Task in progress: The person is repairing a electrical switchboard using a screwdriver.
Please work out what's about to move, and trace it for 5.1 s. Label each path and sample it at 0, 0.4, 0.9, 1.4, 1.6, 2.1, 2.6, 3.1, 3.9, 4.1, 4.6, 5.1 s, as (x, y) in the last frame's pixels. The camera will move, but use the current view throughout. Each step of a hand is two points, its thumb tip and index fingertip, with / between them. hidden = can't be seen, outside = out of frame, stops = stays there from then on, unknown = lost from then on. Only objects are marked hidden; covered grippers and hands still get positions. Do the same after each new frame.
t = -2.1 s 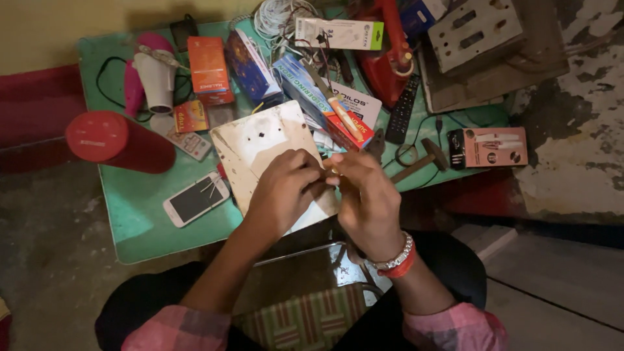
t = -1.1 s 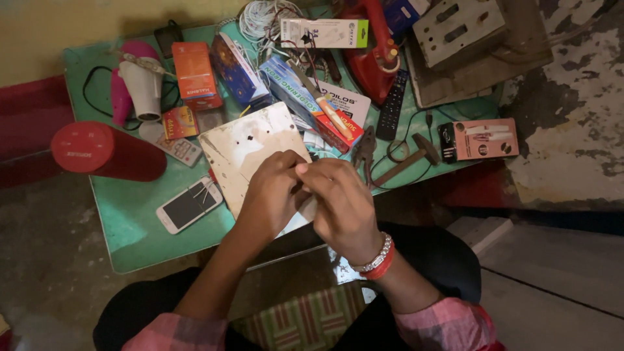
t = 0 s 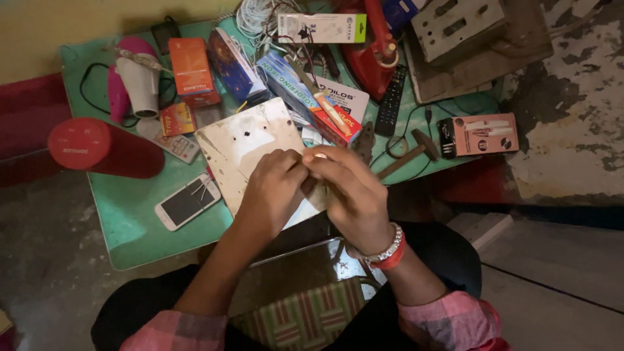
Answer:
yellow-handled screwdriver: (317, 158) (317, 160) (317, 162) (315, 161) (321, 166) (318, 163) (327, 163) (380, 133) (376, 135) (377, 134) (379, 135) (387, 132)
left hand: (306, 185)/(310, 174) (301, 185)/(309, 172) (312, 184)/(306, 175) (312, 180)/(309, 169) (304, 184)/(312, 172) (312, 183)/(311, 170) (310, 181)/(310, 175) (310, 183)/(318, 174) (304, 179)/(315, 167) (305, 176)/(314, 168) (318, 175)/(315, 170) (313, 182)/(310, 176)
right hand: (322, 174)/(313, 162) (301, 184)/(307, 158) (326, 167)/(324, 151) (325, 170)/(324, 153) (308, 175)/(328, 155) (332, 177)/(317, 161) (329, 162)/(340, 151) (395, 125)/(422, 107) (382, 125)/(409, 106) (383, 125)/(411, 106) (385, 125)/(414, 106) (397, 119)/(429, 99)

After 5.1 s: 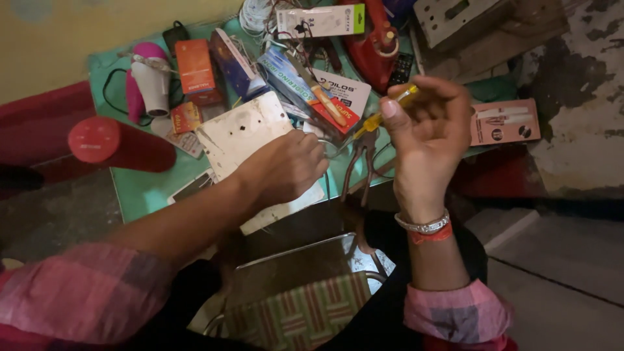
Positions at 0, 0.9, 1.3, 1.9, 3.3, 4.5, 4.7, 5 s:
yellow-handled screwdriver: (377, 118) (394, 110) (394, 108) (393, 105) (366, 110) (309, 132) (313, 132) (316, 132)
left hand: (311, 173)/(308, 167) (301, 172)/(296, 169) (301, 175)/(301, 169) (298, 171)/(295, 167) (240, 168)/(232, 163) (186, 189)/(184, 181) (190, 200)/(191, 194) (221, 222)/(222, 212)
right hand: (386, 104)/(419, 81) (405, 96)/(443, 77) (406, 92)/(444, 76) (403, 90)/(440, 73) (372, 97)/(401, 75) (311, 120)/(329, 98) (314, 119)/(332, 97) (318, 119)/(334, 99)

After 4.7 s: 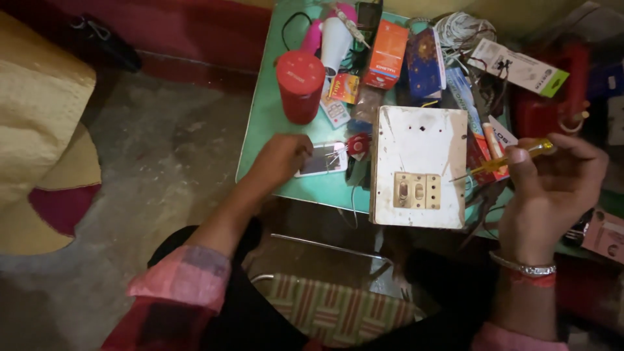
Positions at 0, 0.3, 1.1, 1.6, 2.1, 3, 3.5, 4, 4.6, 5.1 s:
yellow-handled screwdriver: (504, 161) (502, 161) (480, 163) (561, 128) (531, 106) (518, 109) (498, 104) (500, 106) (503, 111) (509, 110)
left hand: (306, 156)/(308, 151) (314, 188)/(322, 180) (353, 181)/(351, 170) (374, 167)/(363, 153) (379, 134)/(369, 122) (396, 155)/(377, 132) (396, 154)/(379, 132) stops
right hand: (514, 151)/(555, 141) (513, 151)/(551, 143) (504, 158)/(526, 151) (583, 128)/(615, 112) (558, 91)/(567, 75) (538, 101)/(547, 79) (485, 108)/(506, 82) (492, 98)/(504, 84) (517, 100)/(518, 84) (529, 100)/(527, 92)

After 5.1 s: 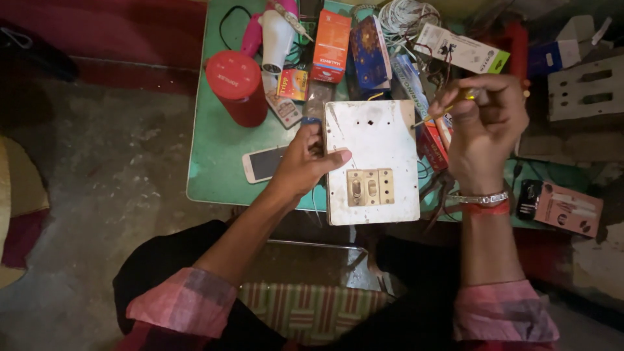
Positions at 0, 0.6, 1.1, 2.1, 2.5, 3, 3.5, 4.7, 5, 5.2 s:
right hand: (465, 97)/(464, 88) (433, 98)/(460, 83) (444, 90)/(449, 76) (440, 91)/(455, 73) (417, 104)/(450, 80) (434, 102)/(463, 82) (443, 103)/(465, 75) (435, 102)/(472, 80) (433, 105)/(465, 81) (434, 108)/(464, 88)

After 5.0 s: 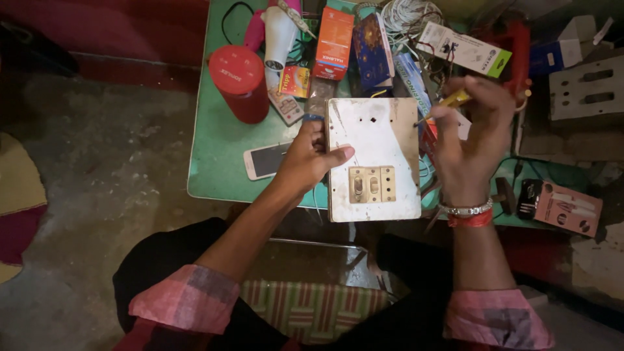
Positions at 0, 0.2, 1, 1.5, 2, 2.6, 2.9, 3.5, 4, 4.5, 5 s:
yellow-handled screwdriver: (448, 103) (448, 104) (452, 108) (447, 112) (483, 117) (488, 126) (486, 126) (459, 127) (464, 114) (385, 107) (377, 104)
left hand: (350, 151)/(336, 127) (351, 151)/(335, 127) (396, 134)/(399, 113) (404, 128)/(416, 119) (407, 128)/(413, 119) (419, 128)/(408, 116) (338, 115)/(335, 104) (284, 184)/(289, 182) (284, 164)/(285, 162) (333, 133)/(325, 122) (350, 142)/(336, 118)
right hand: (438, 103)/(471, 79) (439, 105)/(470, 86) (442, 111)/(476, 90) (456, 120)/(471, 93) (490, 113)/(523, 102) (494, 116)/(521, 100) (491, 118)/(517, 101) (464, 123)/(483, 103) (484, 107)/(510, 98) (406, 101)/(418, 85) (394, 97)/(406, 72)

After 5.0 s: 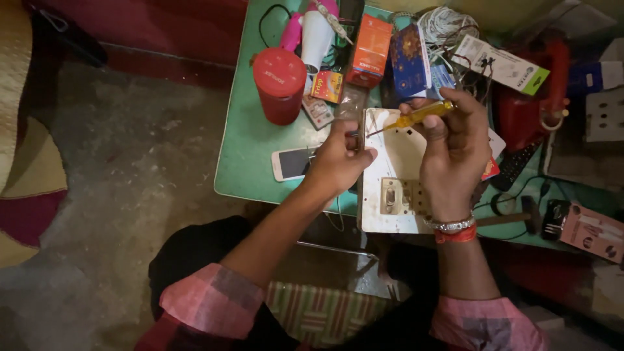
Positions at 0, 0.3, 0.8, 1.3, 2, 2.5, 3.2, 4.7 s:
yellow-handled screwdriver: (410, 119) (410, 119) (404, 119) (387, 118) (393, 117) (396, 116) (392, 123) (388, 114)
right hand: (429, 113)/(443, 90) (429, 113)/(443, 90) (419, 118)/(433, 92) (384, 126)/(393, 100) (381, 127)/(400, 96) (392, 125)/(414, 98) (398, 129)/(411, 105) (377, 127)/(409, 97)

